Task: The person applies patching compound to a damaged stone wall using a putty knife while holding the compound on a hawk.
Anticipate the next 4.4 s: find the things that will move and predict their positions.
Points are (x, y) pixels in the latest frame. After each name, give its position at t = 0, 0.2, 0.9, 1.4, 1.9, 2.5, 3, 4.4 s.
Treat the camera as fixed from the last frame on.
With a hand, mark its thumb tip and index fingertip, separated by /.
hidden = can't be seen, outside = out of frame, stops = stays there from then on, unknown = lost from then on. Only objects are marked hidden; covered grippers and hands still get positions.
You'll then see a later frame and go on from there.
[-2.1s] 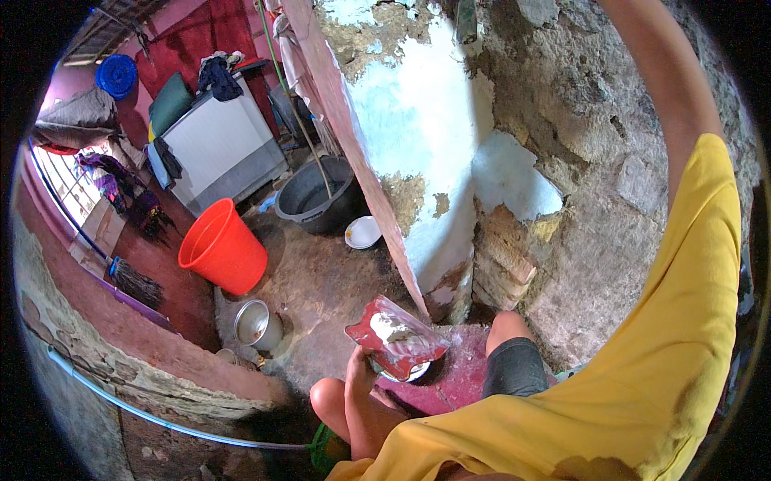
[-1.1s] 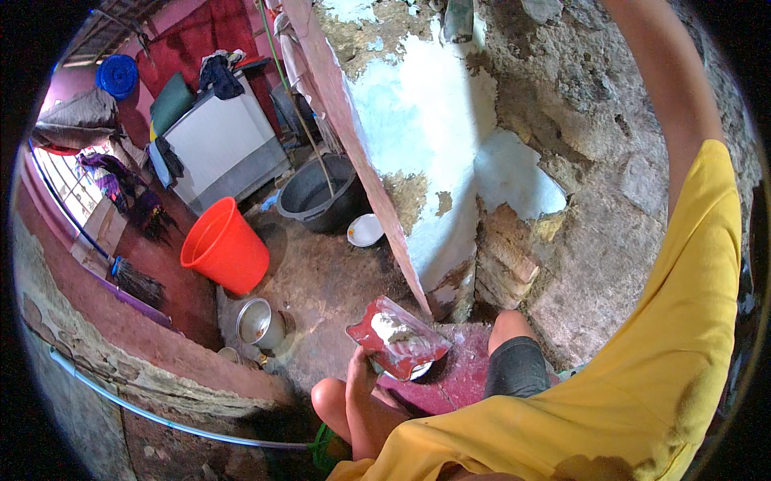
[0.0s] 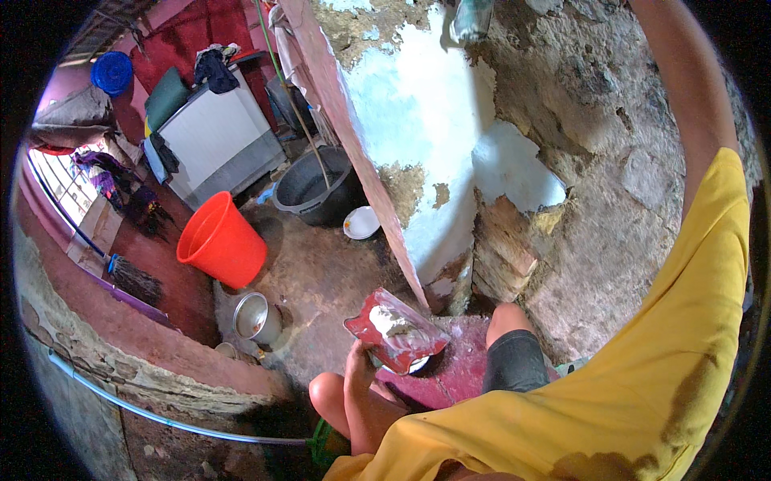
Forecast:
teal-handled putty knife: (472, 17) (464, 17) (474, 27) (455, 4) (447, 15) (462, 35) (477, 52) (448, 139)
left hand: (369, 342)/(374, 336) (369, 343)/(374, 336) (371, 341)/(373, 336) (370, 342)/(373, 335) (367, 344)/(371, 339) (371, 344)/(376, 338) (368, 344)/(372, 340) (354, 342)/(357, 338)
right hand: outside outside outside outside outside outside (485, 0)/outside (483, 130)/(479, 116)

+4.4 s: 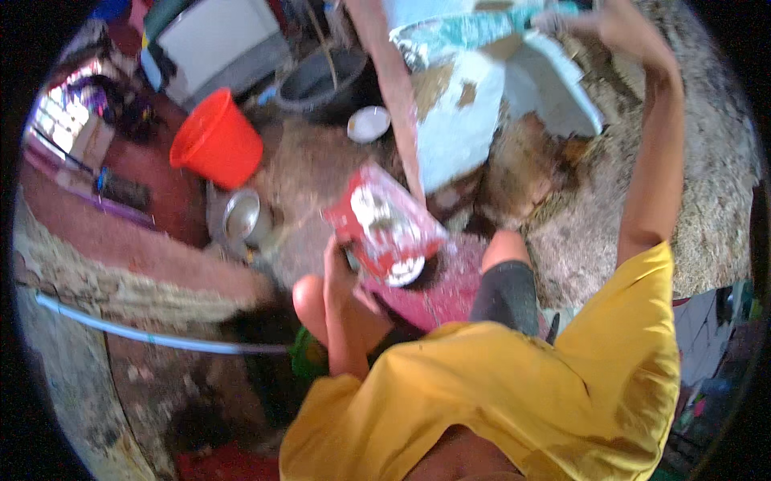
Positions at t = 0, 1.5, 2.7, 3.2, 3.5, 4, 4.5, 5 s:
red plastic hawk with compound: (381, 222) (352, 268) (357, 262) (326, 258) (319, 236) stops
teal-handled putty knife: (500, 24) (410, 210) (438, 196) (427, 235) (492, 114) (509, 12) (504, 38) (464, 80)
left hand: (346, 237)/(350, 234) (302, 276)/(310, 253) (308, 274)/(317, 257) (291, 271)/(301, 254) (282, 255)/(291, 240) (277, 261)/(287, 245) (282, 261)/(292, 244) (284, 262)/(295, 244)
right hand: (544, 25)/(540, 13) (436, 212)/(442, 209) (457, 210)/(443, 220) (447, 242)/(440, 236) (492, 153)/(502, 132) (498, 47)/(515, 26) (487, 73)/(507, 54) (457, 116)/(472, 93)

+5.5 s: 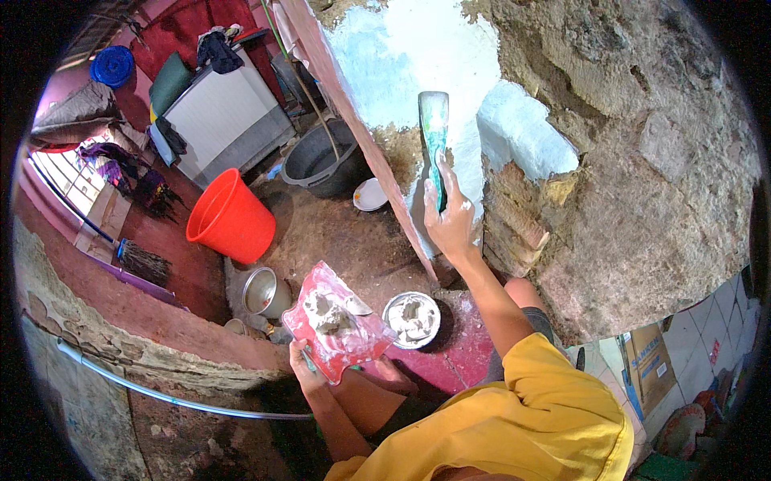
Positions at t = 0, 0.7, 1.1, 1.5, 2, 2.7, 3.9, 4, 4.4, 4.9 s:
teal-handled putty knife: (435, 147) (478, 88) (468, 79) (476, 84) (472, 87) (456, 97) (471, 101) (468, 104) (473, 107) (468, 115)
right hand: (433, 183)/(443, 155) (466, 127)/(482, 102) (458, 104)/(476, 84) (465, 106)/(483, 85) (462, 104)/(483, 88) (450, 112)/(470, 92) (465, 114)/(487, 96) (458, 119)/(479, 100) (463, 121)/(487, 104) (456, 135)/(480, 113)

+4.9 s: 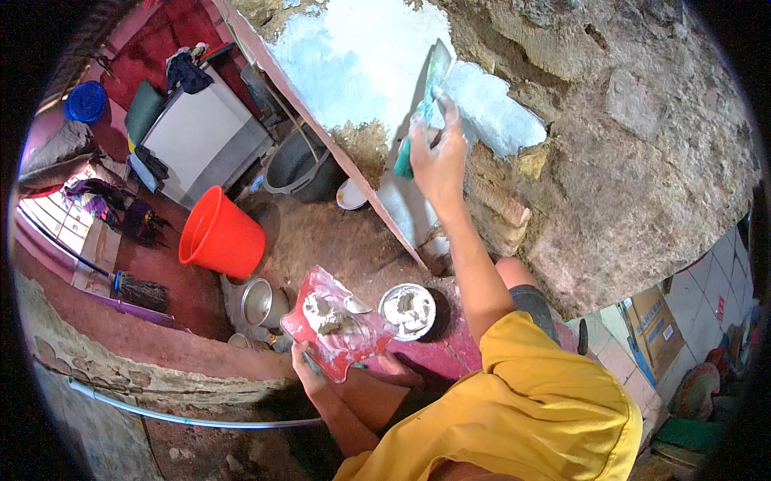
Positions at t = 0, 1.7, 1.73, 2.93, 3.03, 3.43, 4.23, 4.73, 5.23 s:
red plastic hawk with compound: (333, 322) (336, 304) (333, 307) (377, 317) (370, 316) (371, 315) (388, 313) (349, 277) (357, 279)
teal-handled putty knife: (426, 103) (436, 234) (439, 254) (458, 311) (469, 298) (461, 292) (417, 242) (485, 139) outside
left hand: (302, 345)/(302, 332) (313, 331)/(308, 313) (315, 333)/(309, 314) (371, 348)/(356, 328) (368, 348)/(353, 329) (366, 354)/(349, 332) (369, 346)/(360, 323) (318, 310)/(317, 292) (326, 308)/(327, 288)
right hand: (416, 124)/(438, 99) (464, 263)/(455, 236) (470, 272)/(460, 246) (488, 317)/(478, 298) (497, 308)/(489, 289) (489, 301)/(482, 282) (449, 267)/(444, 241) (494, 165)/(494, 139) (465, 1)/(457, 3)

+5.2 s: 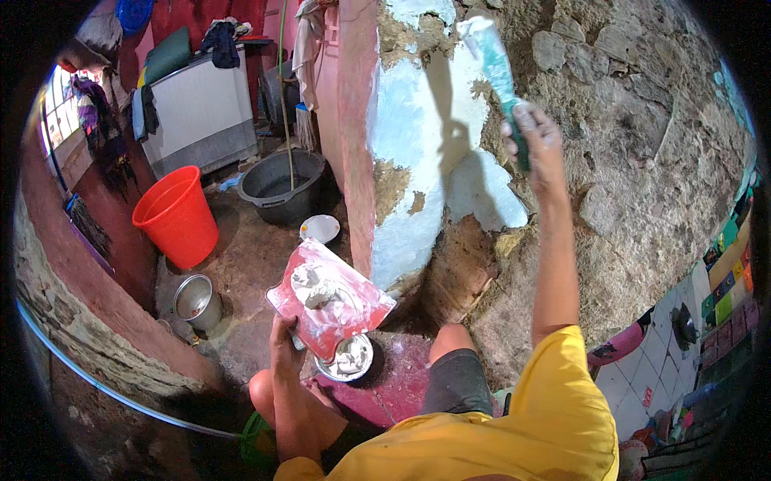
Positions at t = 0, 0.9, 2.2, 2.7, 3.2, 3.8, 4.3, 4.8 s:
red plastic hawk with compound: (326, 299) (319, 309) (325, 310) (324, 310) (322, 311) (327, 303) (346, 329) (330, 333)
teal-handled putty knife: (501, 84) (447, 110) (459, 93) (464, 88) (461, 81) (468, 117) (389, 293) (429, 303)
left hand: (290, 317)/(293, 300) (280, 329)/(282, 313) (288, 328)/(288, 313) (288, 327)/(289, 312) (285, 329)/(285, 313) (285, 327)/(288, 314) (300, 329)/(308, 311) (292, 333)/(299, 314)
right hand: (517, 110)/(509, 108) (453, 125)/(452, 127) (464, 108)/(465, 111) (470, 105)/(470, 105) (467, 102)/(468, 101) (464, 139)/(467, 134) (411, 307)/(404, 290) (447, 315)/(439, 299)

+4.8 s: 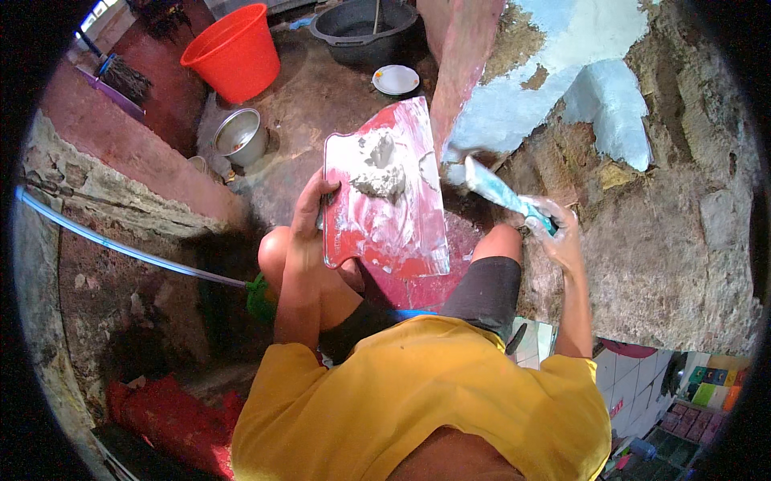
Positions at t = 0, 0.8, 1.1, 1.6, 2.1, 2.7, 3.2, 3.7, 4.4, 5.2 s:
red plastic hawk with compound: (384, 192) (399, 207) (391, 201) (401, 173) (430, 211) (388, 185) (381, 189) (382, 191) (389, 191) (388, 192)
teal-handled putty knife: (511, 198) (517, 207) (498, 221) (498, 228) (496, 181) (542, 138) (528, 115) (513, 118) (533, 110) (524, 117)
left hand: (337, 182)/(353, 160) (352, 187)/(366, 165) (342, 187)/(355, 161) (369, 188)/(365, 158) (392, 217)/(394, 188) (344, 193)/(345, 169) (336, 197)/(338, 172) (338, 199)/(339, 174) (346, 199)/(347, 173) (348, 199)/(348, 175)
right hand: (525, 221)/(523, 199) (543, 211)/(529, 224) (520, 225)/(513, 231) (520, 256)/(518, 237) (516, 218)/(519, 200) (529, 166)/(544, 149) (515, 151)/(530, 129) (502, 146)/(512, 133) (520, 150)/(533, 126) (511, 154)/(525, 132)

